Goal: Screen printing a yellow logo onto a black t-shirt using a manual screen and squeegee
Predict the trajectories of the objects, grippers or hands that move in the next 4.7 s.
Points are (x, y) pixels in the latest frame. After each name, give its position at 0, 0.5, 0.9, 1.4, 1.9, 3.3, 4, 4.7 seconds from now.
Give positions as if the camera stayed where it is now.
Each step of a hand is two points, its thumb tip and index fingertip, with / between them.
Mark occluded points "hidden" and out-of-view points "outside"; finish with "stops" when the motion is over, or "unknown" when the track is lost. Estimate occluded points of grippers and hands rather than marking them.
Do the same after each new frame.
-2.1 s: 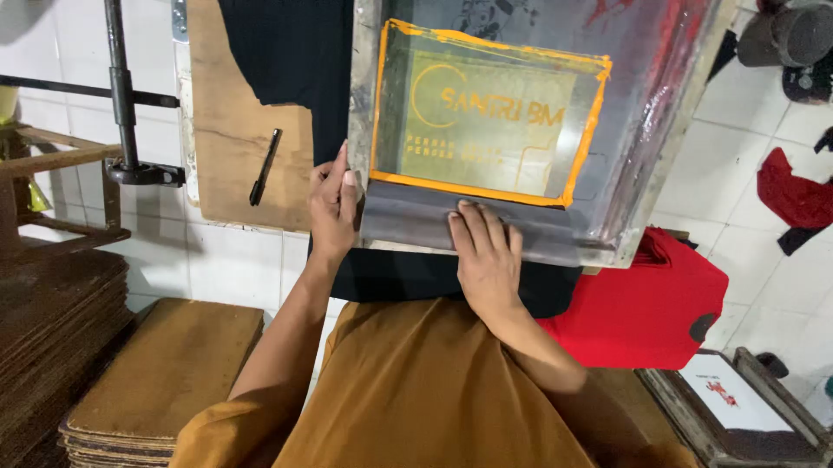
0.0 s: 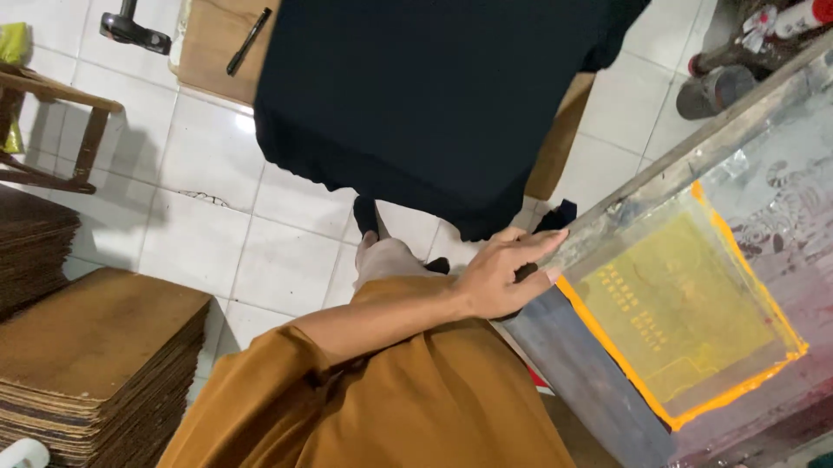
screen printing frame with yellow stencil: (729, 286) (749, 296) (774, 288) (669, 149) (551, 70) (549, 65) (548, 84) (545, 93)
grey metal squeegee: (586, 371) (611, 378) (620, 389) (546, 283) (496, 206) (490, 199) stops
left hand: (556, 273)/(565, 231) (565, 279)/(575, 232) (568, 288)/(580, 238) (452, 201)/(456, 170) (396, 147)/(394, 123) (395, 136)/(393, 116) stops

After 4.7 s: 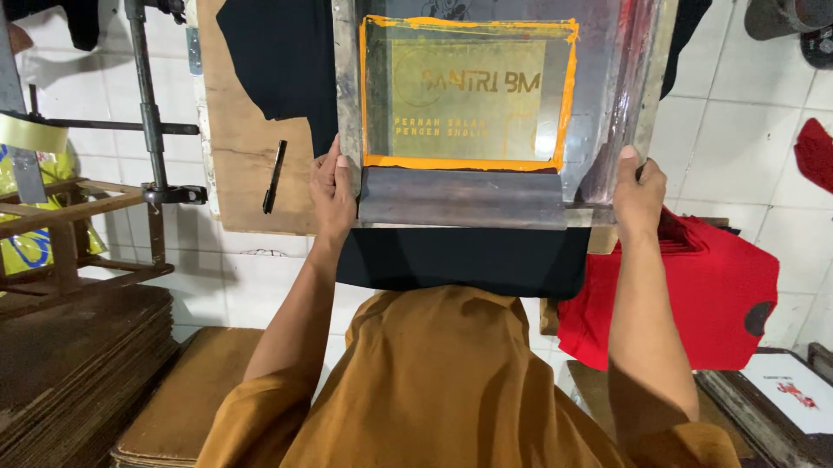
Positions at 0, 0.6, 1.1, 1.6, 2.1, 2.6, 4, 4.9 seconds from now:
screen printing frame with yellow stencil: (501, 72) (502, 70) (495, 48) (489, 49) (490, 52) (488, 43) (490, 29) (507, 55)
grey metal squeegee: (462, 196) (462, 196) (462, 196) (462, 196) (480, 163) (486, 120) (483, 60) (458, 200)
right hand: (632, 155)/(624, 173) (638, 159)/(629, 172) (433, 70)/outside (453, 79)/(483, 16) (455, 178)/(446, 144) (464, 131)/(469, 121) (485, 56)/(453, 44) (615, 145)/(621, 169)

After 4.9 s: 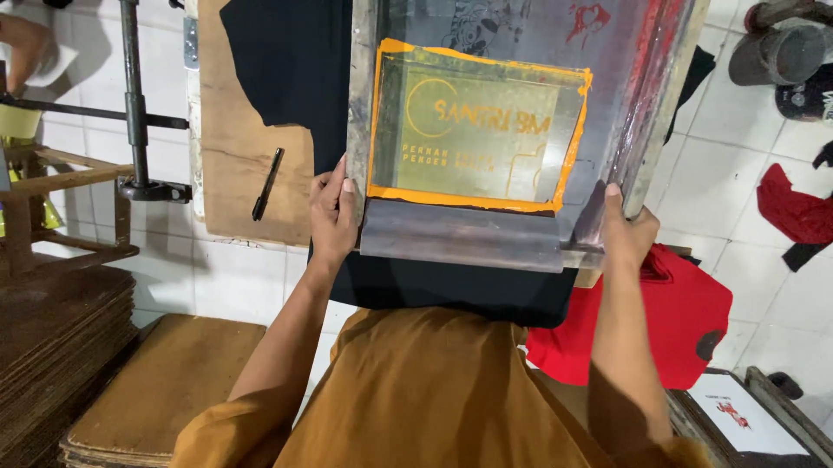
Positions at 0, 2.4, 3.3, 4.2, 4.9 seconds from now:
screen printing frame with yellow stencil: (521, 97) (764, 348) (487, 73) (506, 49) (507, 54)
grey metal squeegee: (461, 235) (579, 424) (441, 226) (442, 203) (442, 203)
left hand: (344, 184)/(342, 158) (547, 386)/(562, 339) (329, 177)/(326, 150) (334, 163)/(330, 132) (336, 161)/(329, 132)
right hand: (610, 191)/(612, 212) outside/(705, 465) (601, 196)/(590, 216) (611, 173)/(600, 199) (606, 185)/(597, 197)

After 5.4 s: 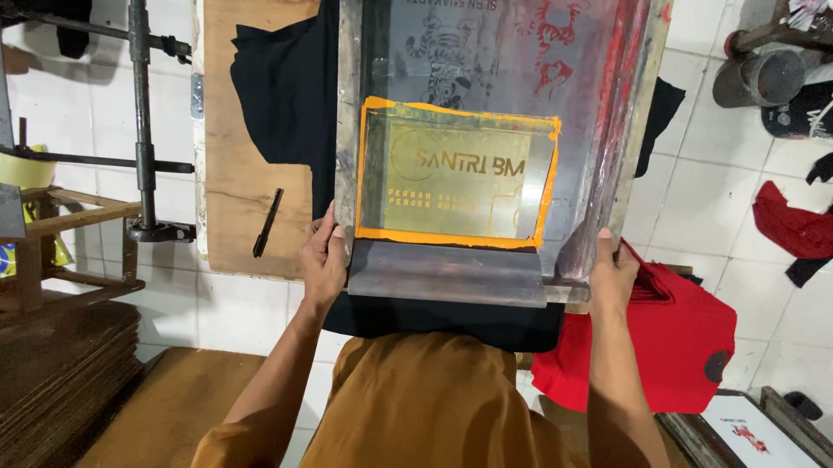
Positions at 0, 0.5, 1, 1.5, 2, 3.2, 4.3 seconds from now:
screen printing frame with yellow stencil: (492, 130) (495, 137) (490, 149) (496, 152) (490, 148) (487, 122) (490, 135)
grey metal squeegee: (446, 273) (446, 273) (446, 273) (446, 273) (450, 267) (475, 172) (460, 225)
right hand: (607, 230)/(595, 243) (611, 240)/(597, 251) (611, 233)/(600, 246) (613, 230)/(600, 245) (445, 288)/(439, 263) (476, 184)/(462, 168) (452, 231)/(442, 222)

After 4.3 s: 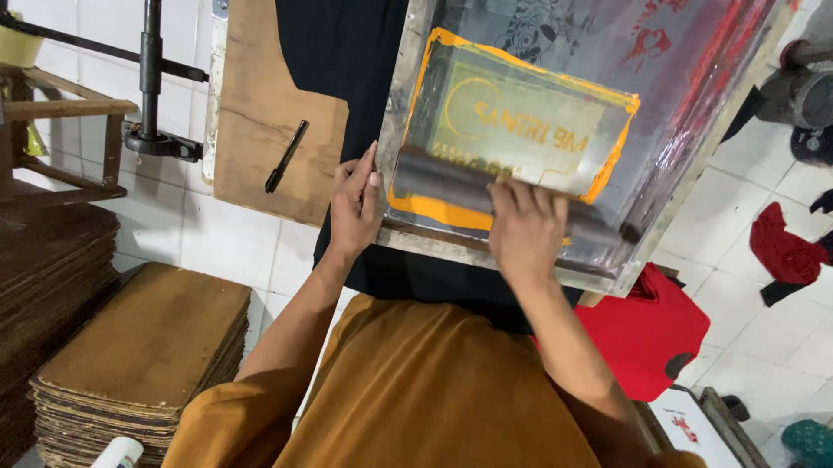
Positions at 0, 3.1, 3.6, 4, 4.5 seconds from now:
screen printing frame with yellow stencil: (573, 104) outside (696, 228) (559, 105) (571, 94)
grey metal squeegee: (510, 198) outside (538, 351) (486, 258) (493, 244)
left hand: (368, 174)/(372, 143) (587, 450)/(617, 406) (469, 266)/(479, 232) (390, 198)/(387, 165) (395, 184)/(390, 150)

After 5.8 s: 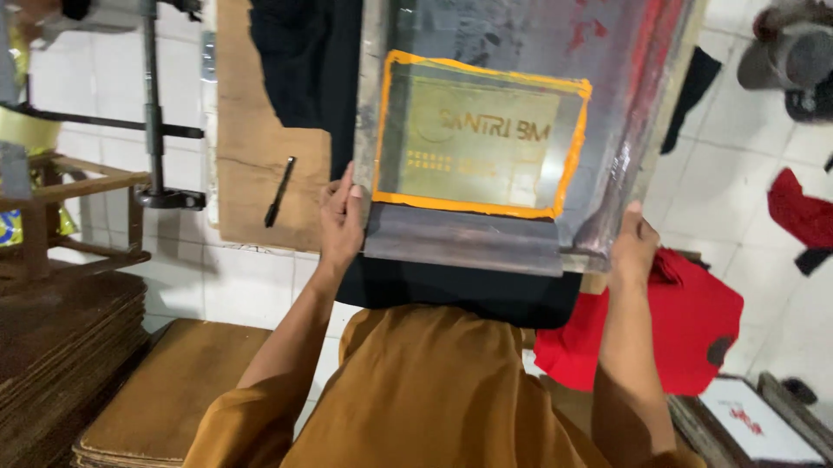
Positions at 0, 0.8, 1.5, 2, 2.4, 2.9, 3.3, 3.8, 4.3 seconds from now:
screen printing frame with yellow stencil: (521, 104) (515, 111) (518, 112) (514, 110) (504, 140) stops
black t-shirt: (456, 286) (456, 286) (456, 286) (456, 286) (448, 289) (448, 280) (457, 313) (453, 313) (456, 301)
left hand: (355, 192)/(351, 165) (356, 192)/(352, 164) (358, 194)/(355, 166) (354, 196)/(352, 168) (338, 306)/(324, 283) (331, 303)/(327, 297) (323, 324)/(313, 319) (322, 327)/(315, 323) (363, 288)/(326, 254)
right hand: (635, 210)/(618, 223) (637, 208)/(617, 225) (642, 208)/(618, 223) (641, 211)/(623, 218) (547, 330)/(560, 318) (543, 336)/(553, 327) (562, 359)/(559, 363) (559, 355)/(556, 362) (598, 294)/(616, 286)

